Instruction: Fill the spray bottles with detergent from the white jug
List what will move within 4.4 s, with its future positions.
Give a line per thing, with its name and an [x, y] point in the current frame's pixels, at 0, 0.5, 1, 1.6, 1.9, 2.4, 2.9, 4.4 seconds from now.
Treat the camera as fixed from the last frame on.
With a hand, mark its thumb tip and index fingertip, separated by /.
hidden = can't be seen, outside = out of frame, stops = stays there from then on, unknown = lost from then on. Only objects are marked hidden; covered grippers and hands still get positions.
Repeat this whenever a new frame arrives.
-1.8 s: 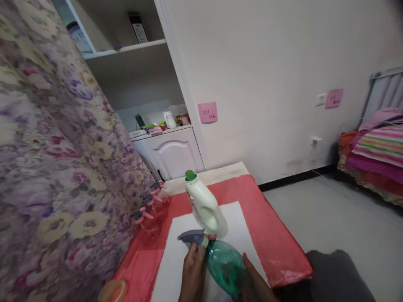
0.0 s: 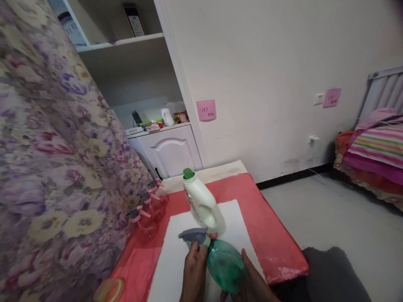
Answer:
green spray bottle: [224, 263] [224, 264] [226, 264] [225, 265] [227, 270] [226, 267] [229, 270] [222, 251]
left hand: [207, 245]/[211, 237] [205, 244]/[210, 236] [207, 244]/[212, 235] [208, 242]/[210, 234] [210, 243]/[215, 235] [206, 243]/[209, 235] [214, 244]/[219, 239] [201, 255]/[200, 239]
right hand: [239, 249]/[218, 270] [239, 252]/[219, 271] [241, 248]/[220, 262] unknown

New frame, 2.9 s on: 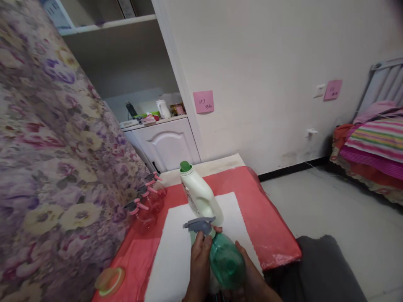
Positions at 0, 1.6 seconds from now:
green spray bottle: [225, 258] [219, 240]
left hand: [210, 234]/[215, 230] [198, 245]/[198, 230]
right hand: [235, 240]/[221, 268] [225, 259]/[231, 229]

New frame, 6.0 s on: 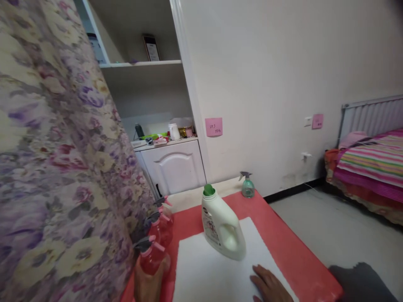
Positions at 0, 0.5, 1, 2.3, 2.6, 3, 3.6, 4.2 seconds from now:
clear pink bottle: [154, 263] [196, 274] [250, 290] outside [257, 300] [259, 296] stops
grey and pink spray head with tube: [145, 246] [186, 247] [235, 249] [236, 255] [236, 255] [232, 252] [229, 253] [228, 252]
right hand: [258, 294]/[250, 280] outside/[240, 271] outside/[247, 271] outside/[248, 284] outside/[247, 283] outside/[247, 282] outside/[248, 277] outside/[250, 278]

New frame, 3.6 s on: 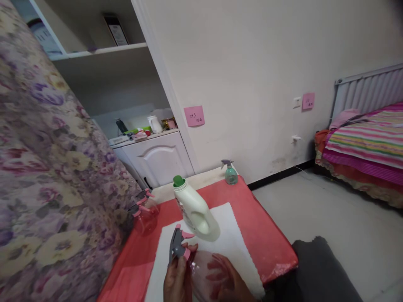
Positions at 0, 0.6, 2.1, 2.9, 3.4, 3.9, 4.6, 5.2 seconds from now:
clear pink bottle: [209, 273] [210, 275] [213, 270] [215, 271] [213, 272] [215, 269] [202, 274] [185, 260]
grey and pink spray head with tube: [178, 244] [176, 243] [115, 272] [130, 270] hidden hidden [127, 271] [127, 271]
left hand: [182, 256]/[186, 247] [182, 257]/[186, 248] [121, 274]/[120, 275] [128, 265]/[130, 263] unknown
right hand: [218, 297]/[213, 259] [221, 284]/[213, 260] [224, 287]/[223, 255] [226, 287]/[223, 258] [225, 286]/[222, 259] [228, 283]/[224, 257] [218, 294]/[217, 260] [220, 245]/[222, 230]

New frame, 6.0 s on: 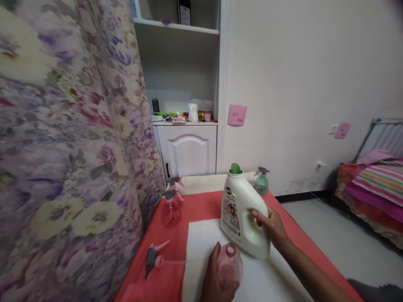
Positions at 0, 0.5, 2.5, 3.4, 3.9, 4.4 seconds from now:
white detergent jug with green spout: [244, 216] [298, 257] hidden [324, 268] stops
left hand: [229, 285]/[218, 246] [226, 279]/[217, 246] [238, 253]/[239, 246] stops
right hand: [252, 213]/[258, 219] [299, 241]/[303, 245] unknown

